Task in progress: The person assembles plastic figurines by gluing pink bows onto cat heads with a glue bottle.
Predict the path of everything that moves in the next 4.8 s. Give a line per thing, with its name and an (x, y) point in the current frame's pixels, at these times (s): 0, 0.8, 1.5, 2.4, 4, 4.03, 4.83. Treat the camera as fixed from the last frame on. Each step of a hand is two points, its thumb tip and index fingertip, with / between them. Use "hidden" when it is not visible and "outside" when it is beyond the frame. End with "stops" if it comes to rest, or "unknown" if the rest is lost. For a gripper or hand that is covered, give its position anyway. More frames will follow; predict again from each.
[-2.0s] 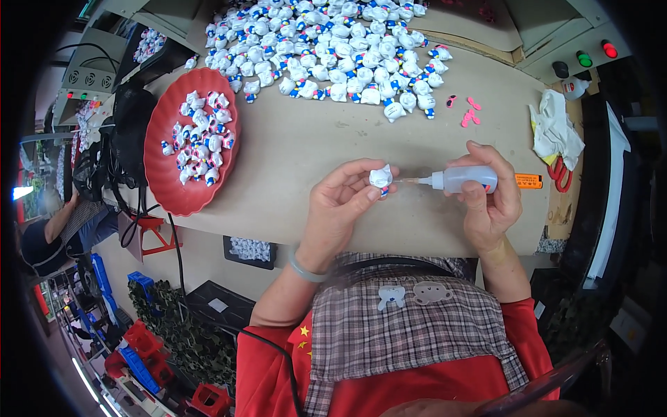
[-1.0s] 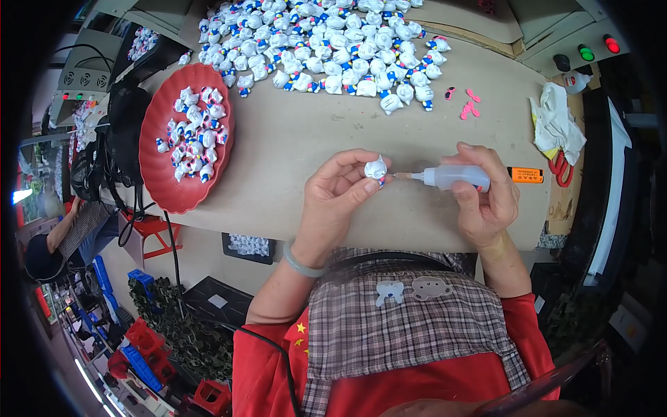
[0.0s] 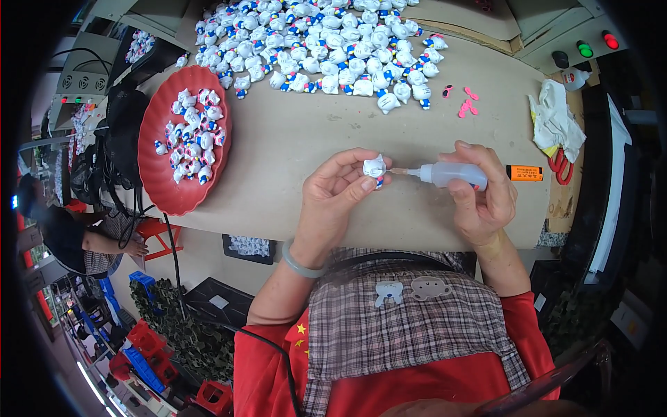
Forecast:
translucent glue bottle: (453, 175) (454, 176) (457, 174) (454, 174) (467, 164) (474, 159) (475, 122)
small pink plastic bow: (464, 108) (464, 108) (464, 108) (464, 108) (464, 108) (464, 108) (443, 142)
right hand: (444, 183)/(462, 142) (445, 183)/(458, 143) (450, 180)/(462, 140) (443, 181)/(459, 141) (458, 169)/(469, 137) (463, 166)/(473, 135) (470, 123)/(470, 111)

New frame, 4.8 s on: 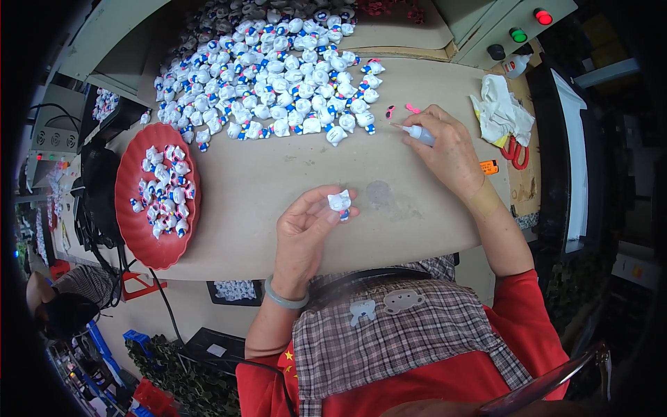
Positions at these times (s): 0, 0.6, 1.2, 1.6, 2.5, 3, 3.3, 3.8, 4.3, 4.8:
translucent glue bottle: (420, 134) (420, 170) (393, 197) (389, 205) (382, 192) (395, 195) (401, 186) (403, 189) (400, 186) (412, 174)
white cat figurine: (340, 203) (347, 201) (354, 205) (353, 207) (341, 204) (339, 206) (164, 180) hidden hidden hidden
white cat figurine: hidden hidden hidden hidden hidden hidden hidden hidden (326, 188) (333, 199)
small pink plastic bow: (390, 162) (380, 185) (360, 212) (356, 213) (346, 210) hidden hidden hidden hidden hidden
left hand: (337, 211)/(338, 187) (343, 210)/(343, 185) (352, 217)/(352, 190) (357, 218)/(356, 195) (342, 213)/(339, 192) (336, 215)/(333, 198) (187, 190)/(179, 171) (308, 138)/(316, 118) (321, 197)/(323, 177) (333, 206)/(334, 180)
right hand: (416, 136)/(413, 125) (392, 182)/(389, 179) (369, 210)/(375, 208) (366, 209)/(378, 202) (355, 206)/(364, 195) (367, 203)/(377, 196) (375, 196)/(382, 192) (377, 199)/(383, 195) (390, 193)/(390, 170) (404, 177)/(409, 150)

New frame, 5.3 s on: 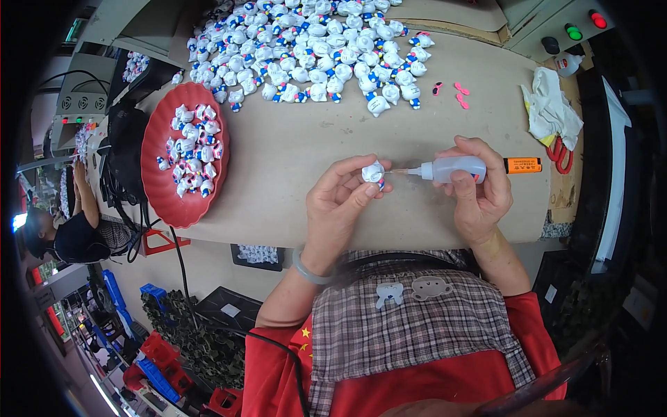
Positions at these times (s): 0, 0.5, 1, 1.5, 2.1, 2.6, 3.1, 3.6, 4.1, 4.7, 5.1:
translucent glue bottle: (454, 170) (451, 172) (447, 172) (450, 169) (452, 168) (449, 168) (450, 168) (447, 169) (450, 166) (484, 149) (483, 111)
right hand: (455, 173)/(459, 138) (448, 176)/(456, 141) (441, 175)/(450, 142) (444, 172)/(454, 140) (450, 172)/(456, 139) (446, 168)/(452, 138) (446, 167)/(453, 140) (444, 170)/(448, 140) (445, 167)/(452, 140) (468, 158)/(474, 136) (478, 113)/(478, 102)

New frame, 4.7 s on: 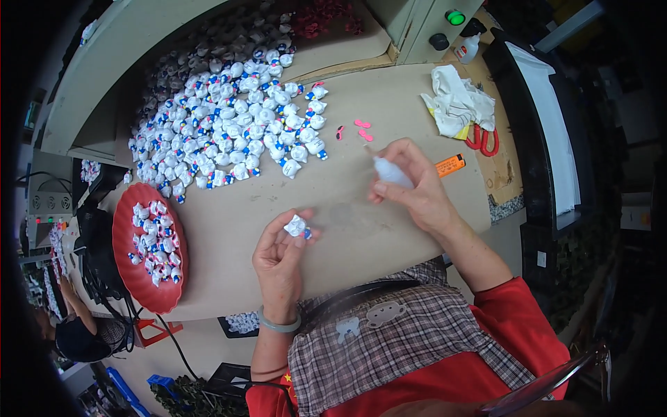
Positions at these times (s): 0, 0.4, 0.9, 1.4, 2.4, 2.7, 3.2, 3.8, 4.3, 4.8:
translucent glue bottle: (392, 173) (387, 136) (387, 135) (385, 168) (374, 188) (371, 193) (367, 202) (363, 212) (360, 212) (356, 215)
white cat figurine: (297, 227) (300, 227) (301, 228) (300, 225) (294, 226) (310, 225) (319, 223) (325, 225) stops
small pink plastic bow: (366, 136) (366, 136) (364, 147) (345, 197) (346, 203) (341, 208) (335, 222) (331, 229) (332, 231) (326, 234)
left hand: (302, 236)/(293, 210) (306, 236)/(297, 210) (307, 236)/(298, 209) (305, 234)/(296, 209) (297, 235)/(287, 209) (313, 235)/(306, 208) (321, 233)/(315, 209) (328, 238)/(323, 211) (329, 239)/(325, 215) (327, 238)/(323, 220)
right hand: (378, 187)/(380, 164) (383, 140)/(380, 129) (383, 138)/(379, 130) (372, 176)/(371, 164) (354, 202)/(353, 196) (353, 211)/(350, 204) (347, 219)/(346, 211) (340, 229)/(341, 221) (343, 229)/(345, 218) (335, 229)/(340, 213)

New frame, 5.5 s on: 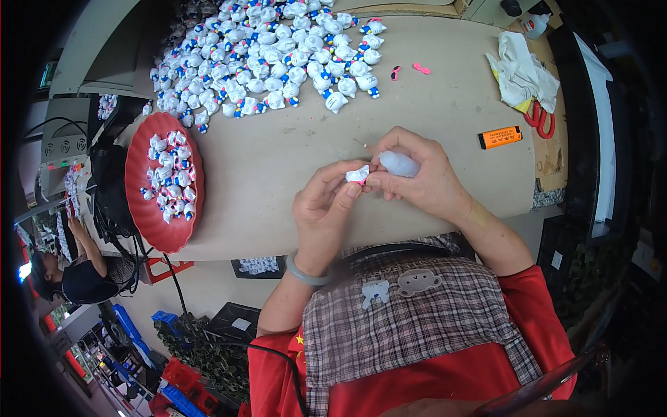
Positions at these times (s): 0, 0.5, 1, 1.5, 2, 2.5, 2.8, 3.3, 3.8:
translucent glue bottle: (398, 164) (388, 168) (527, 96) (499, 137) (527, 70) (507, 144) (486, 153) (460, 159) (467, 177)
white cat figurine: (357, 175) (357, 179) (159, 192) hidden hidden hidden hidden hidden hidden
white and yellow striped rag: (509, 90) (509, 90) (515, 81) (485, 117) (485, 124) stops
white rag with dark stripes: (528, 71) (528, 71) (528, 71) (528, 71) (514, 58) (465, 138) (414, 140) (416, 141) (375, 133)
left hand: (359, 186)/(357, 165) (353, 189)/(349, 167) (169, 192)/(153, 180) (330, 159)/(338, 140) (422, 182)/(438, 165) (451, 150)/(453, 121) (408, 136)/(410, 122) (400, 142)/(405, 124) (356, 125)/(360, 115)
right hand: (371, 179)/(379, 161) (366, 187)/(377, 164) (516, 94)/(524, 87) (488, 135)/(493, 121) (526, 74)/(529, 62) (477, 147)/(487, 128) (466, 159)/(466, 141) (442, 167)/(440, 149) (454, 174)/(435, 169)

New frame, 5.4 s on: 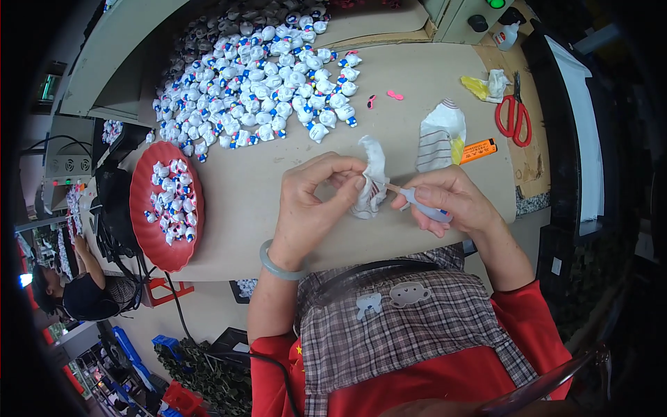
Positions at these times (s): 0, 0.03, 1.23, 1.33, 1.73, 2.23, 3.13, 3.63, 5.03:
translucent glue bottle: (426, 204) (426, 204) (421, 212) (428, 211) (425, 192) (510, 145) (451, 145) (490, 102) (430, 167)
white cat figurine: hidden hidden hidden hidden hidden hidden (344, 140) (353, 179) (347, 198)
white and yellow striped rag: (441, 141) (441, 141) (441, 141) (441, 141) (441, 141) (441, 141) (432, 158) (436, 126) (436, 126)
white rag with dark stripes: (370, 179) (370, 179) (362, 180) (314, 163) (380, 183) (471, 129) (484, 88) (474, 73) (472, 88)
left hand: (357, 179)/(359, 170) (358, 180)/(361, 170) (346, 189)/(345, 185) (302, 172)/(296, 165) (373, 191)/(372, 185) (355, 158)/(357, 146) (343, 152)/(344, 133) (359, 189)/(353, 159) (345, 208)/(343, 179)
right hand: (418, 190)/(398, 205) (418, 190)/(398, 206) (411, 199)/(392, 213) (421, 198)/(401, 210) (403, 199)/(398, 176) (487, 140)/(488, 133) (435, 151)/(441, 134) (478, 103)/(486, 89) (415, 174)/(422, 147)

